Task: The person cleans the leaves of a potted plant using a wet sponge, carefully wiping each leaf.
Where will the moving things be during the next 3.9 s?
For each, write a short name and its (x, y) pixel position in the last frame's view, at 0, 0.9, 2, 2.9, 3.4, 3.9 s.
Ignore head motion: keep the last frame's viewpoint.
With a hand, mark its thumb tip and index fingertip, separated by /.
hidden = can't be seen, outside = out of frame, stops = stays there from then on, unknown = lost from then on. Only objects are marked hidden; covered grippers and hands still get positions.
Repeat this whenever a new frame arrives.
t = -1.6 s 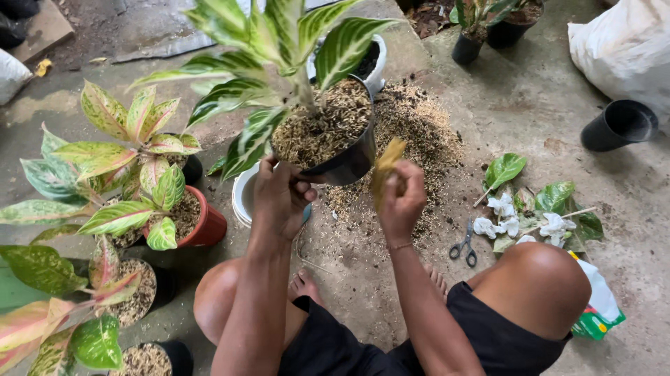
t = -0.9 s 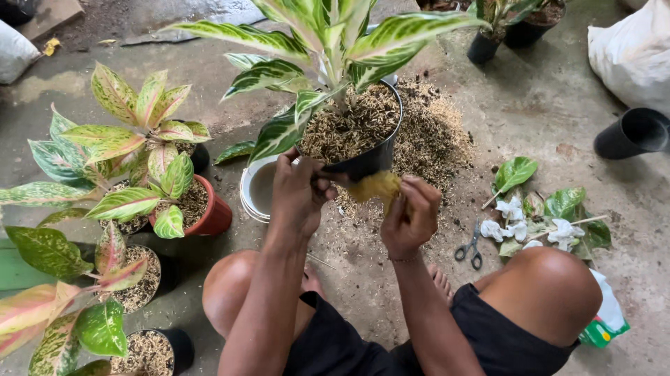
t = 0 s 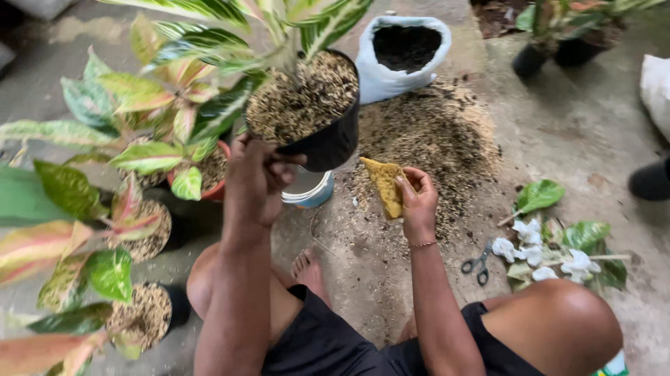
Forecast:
green and white variegated plant in black pot: (291, 71) (222, 115) (472, 136) (515, 166) (517, 153) (474, 124)
yellow sponge: (385, 185) (303, 169) hidden hidden hidden hidden
white tissue: hidden hidden (605, 332) (656, 354) outside (612, 245)
left hand: (274, 148)/(264, 138) (216, 193)/(198, 175) (391, 174)/(395, 157) (446, 197)/(436, 177) (454, 190)/(447, 174) (420, 179)/(413, 169)
right hand: (396, 184)/(403, 175) (391, 196)/(385, 206) (597, 349)/(622, 327) outside outside (659, 304)/outside

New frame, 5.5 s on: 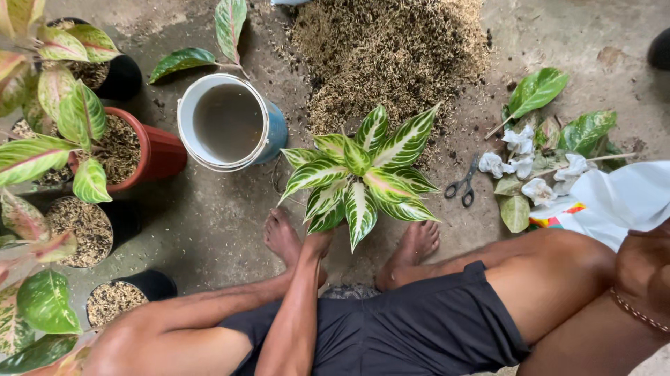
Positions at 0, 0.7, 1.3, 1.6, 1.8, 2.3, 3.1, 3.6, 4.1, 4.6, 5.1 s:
green and white variegated plant in black pot: (358, 175) (352, 182) (352, 182) (352, 182) (352, 182) (352, 182) (373, 166) (379, 120) (373, 120) stops
white tissue: hidden (552, 187) (417, 109) (322, 129) (326, 133) (453, 134) (524, 173) (506, 174) (364, 175) (356, 161) (354, 194)
left hand: (339, 226)/(335, 232) (284, 258)/(292, 249) (328, 189)/(283, 96) (312, 146)/(309, 143) (333, 152)/(329, 144) (236, 159)/(237, 146) (367, 207)/(367, 202) (379, 176)/(366, 163) (374, 188)/(363, 165) (339, 199)/(352, 180) (332, 192)/(361, 170)

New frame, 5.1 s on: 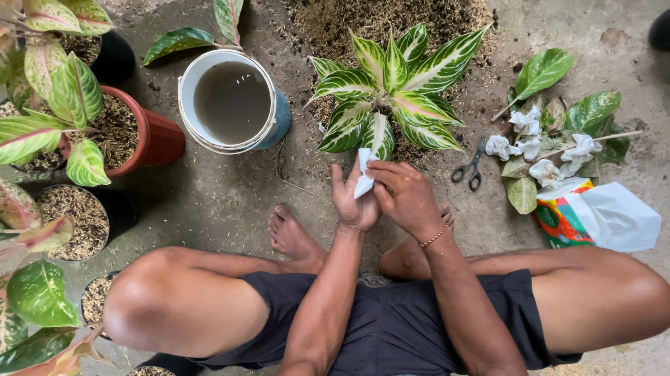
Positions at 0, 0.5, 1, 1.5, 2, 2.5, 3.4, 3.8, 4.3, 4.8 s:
white tissue: (364, 172) (366, 122) (370, 135) (378, 140) (379, 145) (383, 153) (367, 128) (374, 145) (372, 180) (426, 162)
left hand: (340, 172)/(368, 151) (373, 168)/(363, 146) (376, 184)/(360, 147) (372, 174)/(362, 142) (364, 168)/(364, 142) (358, 167)/(362, 145) (376, 163)/(359, 139) (371, 180)/(356, 139) (339, 168)/(350, 139) (377, 170)/(370, 154)
right hand: (377, 189)/(366, 181) (379, 152)/(372, 127) (383, 169)/(366, 146) (395, 169)/(376, 151) (391, 181)/(381, 153) (393, 182)/(381, 165) (378, 166)/(358, 130) (390, 181)/(368, 141) (393, 199)/(370, 174) (430, 173)/(428, 153)

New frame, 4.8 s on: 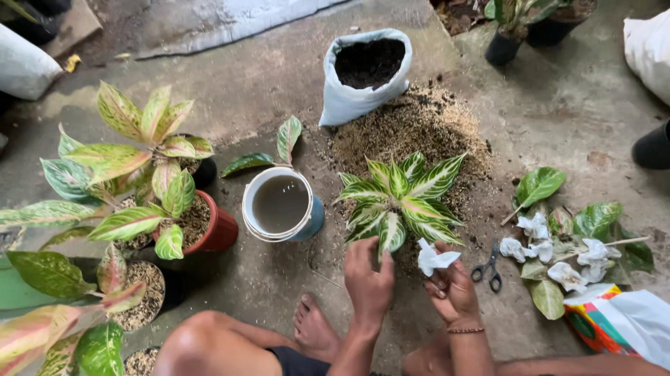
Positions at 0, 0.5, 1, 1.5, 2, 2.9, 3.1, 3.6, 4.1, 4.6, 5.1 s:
white tissue: (434, 257) (418, 264) (399, 235) (398, 225) (398, 215) (380, 254) (402, 230) (374, 238) (395, 216) (393, 248) (397, 275)
left hand: (388, 258)/(383, 245) (391, 246)/(398, 222) (387, 238)/(387, 227) (391, 245)/(397, 226) (403, 239)/(402, 226) (384, 238)/(387, 241) (383, 236)/(385, 236) (370, 225)/(387, 223) (385, 236)/(382, 228) (375, 226)/(402, 222) (383, 234)/(401, 230)
right hand: (438, 266)/(436, 249) (417, 271)/(423, 274) (403, 233)/(406, 241) (395, 233)/(401, 234) (397, 229)/(402, 230) (387, 259)/(384, 252) (407, 236)/(403, 238) (382, 257)/(376, 251) (398, 246)/(398, 238) (389, 270)/(386, 254) (397, 285)/(391, 281)

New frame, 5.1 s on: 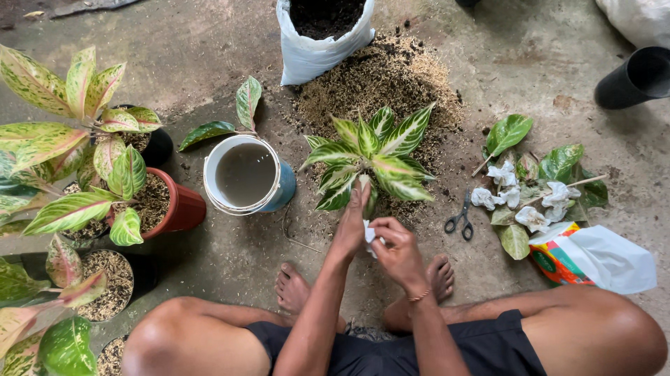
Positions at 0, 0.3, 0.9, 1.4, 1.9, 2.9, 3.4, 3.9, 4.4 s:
white tissue: (371, 236) (418, 219) (406, 219) (389, 221) (355, 227) (357, 213) (365, 206) (350, 233) hidden
left hand: (352, 196)/(371, 190) (328, 226)/(328, 225) (360, 203)/(359, 196) (334, 213)/(336, 204) (357, 224)/(350, 193) (355, 226)/(351, 191) (357, 223)/(352, 191) (350, 219)/(352, 194) (331, 210)/(349, 196)
right hand: (372, 246)/(365, 242) (422, 230)/(419, 223) (416, 240)/(412, 223) (396, 241)/(390, 221) (354, 248)/(351, 237) (360, 224)/(354, 213) (368, 221)/(363, 208) (356, 237)/(349, 233) (361, 225)/(353, 213)

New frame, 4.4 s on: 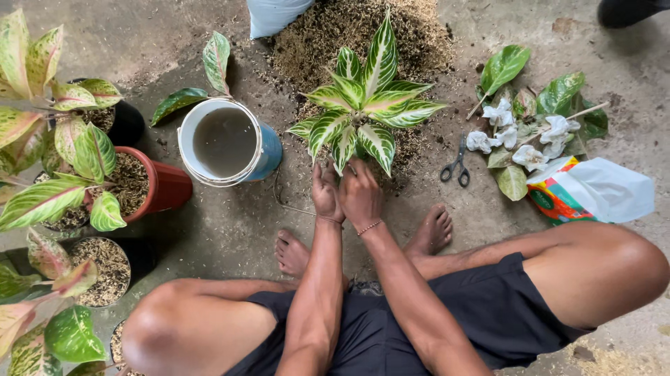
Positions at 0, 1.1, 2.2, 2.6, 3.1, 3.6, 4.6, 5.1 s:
white tissue: hidden (387, 179) (358, 182) (346, 184) (352, 173) (359, 161) (347, 135) (346, 128)
left hand: (321, 168)/(338, 152) (362, 175)/(353, 151) (352, 170)/(360, 163) (348, 169)/(358, 161) (353, 162)/(354, 156) (346, 159)/(352, 156) (345, 154)/(336, 137) (340, 162)/(337, 139)
right hand: (353, 181)/(344, 169) (396, 187)/(388, 180) (352, 168)/(353, 163) (351, 191)/(345, 189) (369, 158)/(370, 150) (365, 180)/(351, 177) (357, 157)/(346, 146) (356, 134)/(350, 134)

